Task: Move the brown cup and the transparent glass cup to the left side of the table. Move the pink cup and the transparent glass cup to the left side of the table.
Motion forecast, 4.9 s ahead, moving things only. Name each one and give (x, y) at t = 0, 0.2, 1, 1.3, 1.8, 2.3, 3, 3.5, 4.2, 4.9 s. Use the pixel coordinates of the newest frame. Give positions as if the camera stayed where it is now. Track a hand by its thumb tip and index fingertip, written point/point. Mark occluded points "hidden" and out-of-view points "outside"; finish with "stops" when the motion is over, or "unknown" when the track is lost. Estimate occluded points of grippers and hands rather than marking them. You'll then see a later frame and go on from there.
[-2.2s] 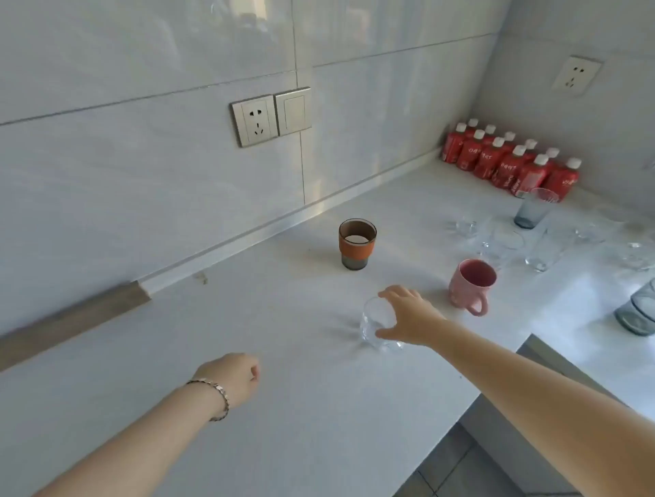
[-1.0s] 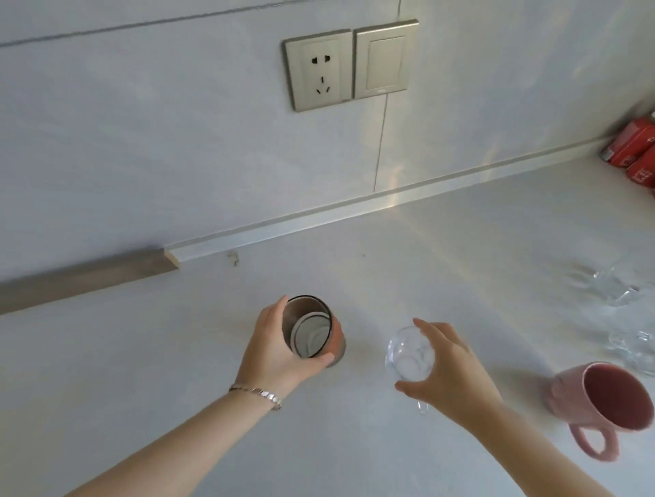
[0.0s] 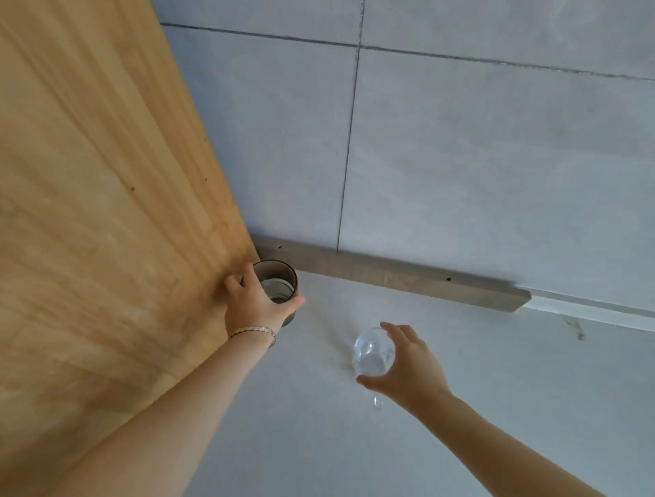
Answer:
brown glass cup with orange band: (274, 289) (278, 286) (272, 273) stops
clear glass mug: (374, 356) (335, 308) (323, 286) stops
pink mug: outside outside outside outside outside outside hidden outside outside (486, 365)
clear glass mug: outside outside outside outside outside outside outside outside (386, 362) (390, 311)
left hand: (305, 299)/(255, 265) (298, 297)/(267, 266) (295, 321)/(267, 272) (418, 414)/(421, 421) outside outside outside outside (421, 389)/(377, 338) (397, 337)/(388, 279)
right hand: (354, 376)/(378, 316) (317, 322)/(346, 275) (358, 344)/(381, 314) (546, 463)/(534, 433) outside outside outside outside outside/(549, 418) (454, 390)/(469, 325)

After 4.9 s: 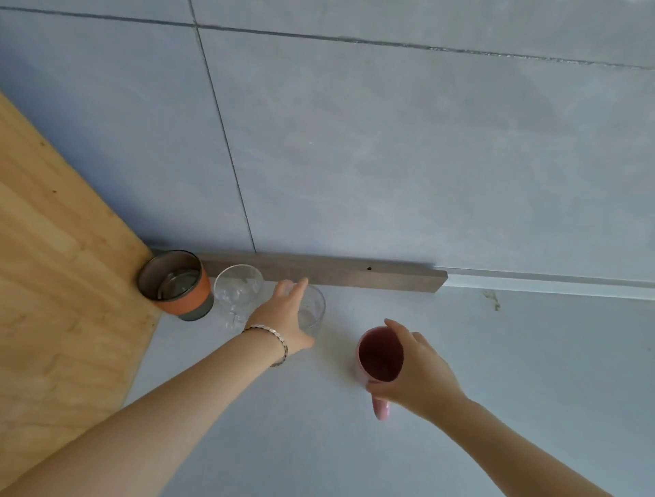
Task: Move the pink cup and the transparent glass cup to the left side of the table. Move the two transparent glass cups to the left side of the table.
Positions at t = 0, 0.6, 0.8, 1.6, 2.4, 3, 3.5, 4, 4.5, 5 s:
pink mug: (380, 359) (347, 285) (350, 287) hidden hidden hidden hidden (348, 291) stops
clear glass mug: (306, 309) (303, 284) (303, 284) hidden hidden hidden hidden (298, 292) stops
clear tumbler with red mark: outside outside outside outside outside outside outside outside outside (412, 317)
clear glass mug: outside outside outside outside outside outside outside outside outside (328, 466)
left hand: (313, 336)/(304, 277) (308, 301)/(292, 250) (306, 304)/(291, 255) outside outside outside outside outside outside (347, 479)/(311, 391)
right hand: (367, 384)/(382, 314) (333, 301)/(364, 252) (336, 314)/(370, 260) outside outside outside outside outside outside (407, 331)/(420, 283)

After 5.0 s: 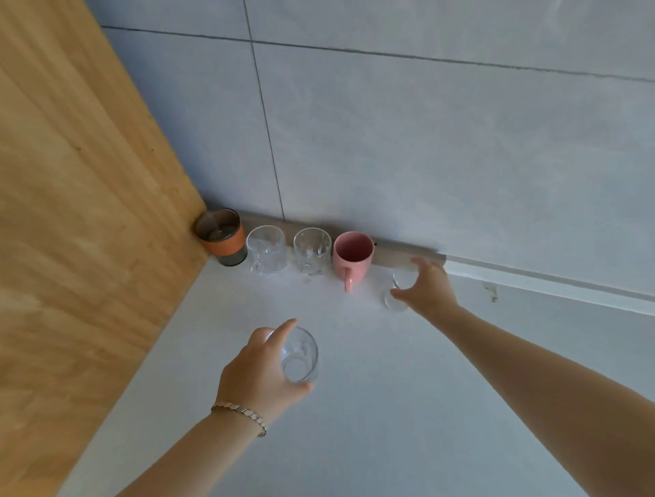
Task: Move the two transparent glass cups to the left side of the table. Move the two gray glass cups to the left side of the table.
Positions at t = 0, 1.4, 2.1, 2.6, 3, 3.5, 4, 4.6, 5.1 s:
clear tumbler with red mark: (402, 288) (394, 266) stops
clear glass mug: (297, 356) (209, 278) (193, 285) stops
left hand: (311, 374)/(298, 311) (210, 297)/(207, 252) (347, 385)/(347, 374) outside outside outside outside unknown
right hand: (391, 293)/(413, 259) (331, 388)/(333, 377) (455, 490)/(454, 467) unknown

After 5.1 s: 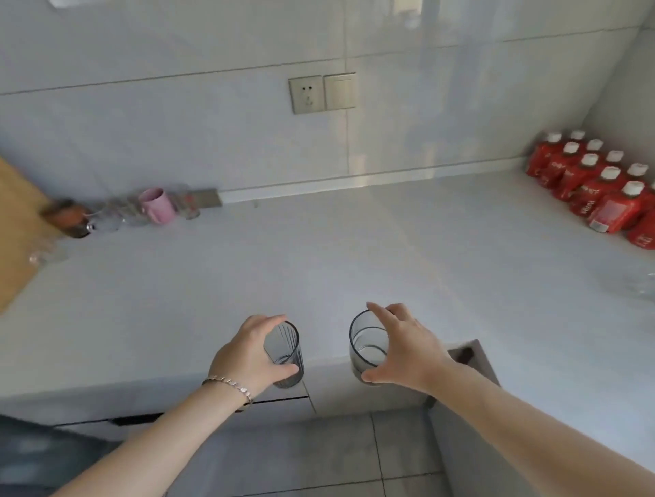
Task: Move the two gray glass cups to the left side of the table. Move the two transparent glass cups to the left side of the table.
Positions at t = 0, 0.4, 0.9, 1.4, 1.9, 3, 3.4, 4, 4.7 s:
gray ribbed glass: (285, 353) (86, 348) (39, 286) (74, 238) (88, 237) (81, 241) stops
wide gray tiered glass: (370, 345) (188, 321) (131, 269) (126, 244) (120, 239) (113, 232) stops
left hand: (300, 365)/(289, 313) (86, 352)/(83, 308) (40, 279)/(14, 259) (73, 236)/(62, 220) (82, 237)/(78, 218) (152, 232)/(162, 234) (302, 273)/(304, 276) (500, 287)/(499, 293) (565, 259)/(567, 261)
right hand: (362, 372)/(364, 297) (162, 344)/(179, 279) (107, 280)/(123, 236) (105, 250)/(120, 216) (94, 243)/(124, 213) (185, 259)/(198, 258) (369, 338)/(382, 338) (637, 414)/(646, 412) outside

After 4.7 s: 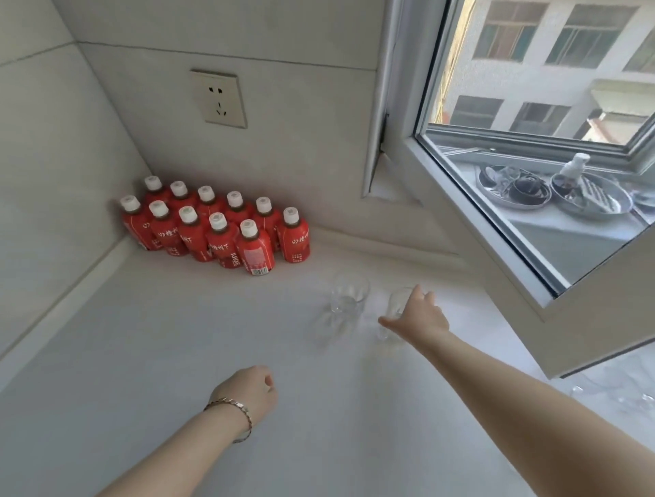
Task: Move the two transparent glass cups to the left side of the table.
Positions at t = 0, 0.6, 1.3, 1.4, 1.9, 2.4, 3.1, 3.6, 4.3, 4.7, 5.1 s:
clear glass mug: (400, 312) (422, 326) (425, 445) outside hidden hidden hidden hidden hidden hidden hidden
clear glass mug: (348, 298) (354, 291) outside outside hidden hidden hidden hidden hidden hidden hidden
left hand: (269, 383)/(273, 386) (363, 311)/(345, 265) outside/(267, 461) outside unknown
right hand: (379, 315)/(419, 287) (406, 339)/(425, 294) outside/(417, 389) outside/(391, 445) unknown

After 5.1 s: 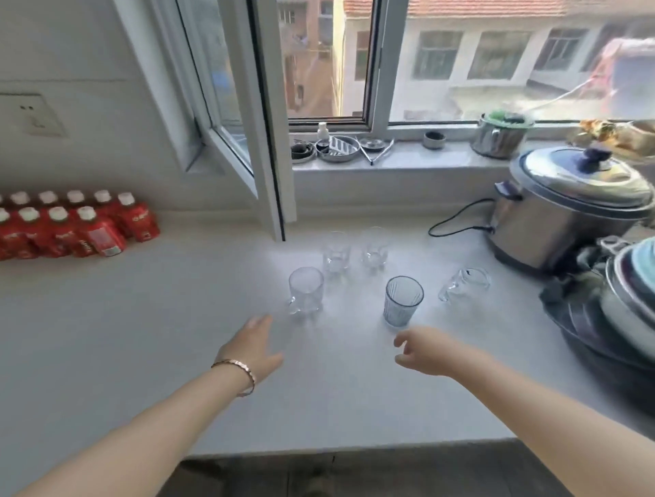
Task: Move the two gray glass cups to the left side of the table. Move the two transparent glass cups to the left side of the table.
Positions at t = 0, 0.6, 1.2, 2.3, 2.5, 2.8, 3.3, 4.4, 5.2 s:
clear grayish glass mug: (305, 291) (309, 292) (309, 399) hidden hidden hidden hidden hidden hidden
blue-gray ribbed glass: (402, 301) (400, 297) (356, 319) hidden hidden hidden hidden hidden hidden
left hand: (279, 350)/(273, 314) (319, 304)/(303, 274) (339, 401)/(277, 379) unknown
right hand: (395, 356)/(393, 344) (393, 314)/(392, 271) (362, 347)/(327, 300) unknown

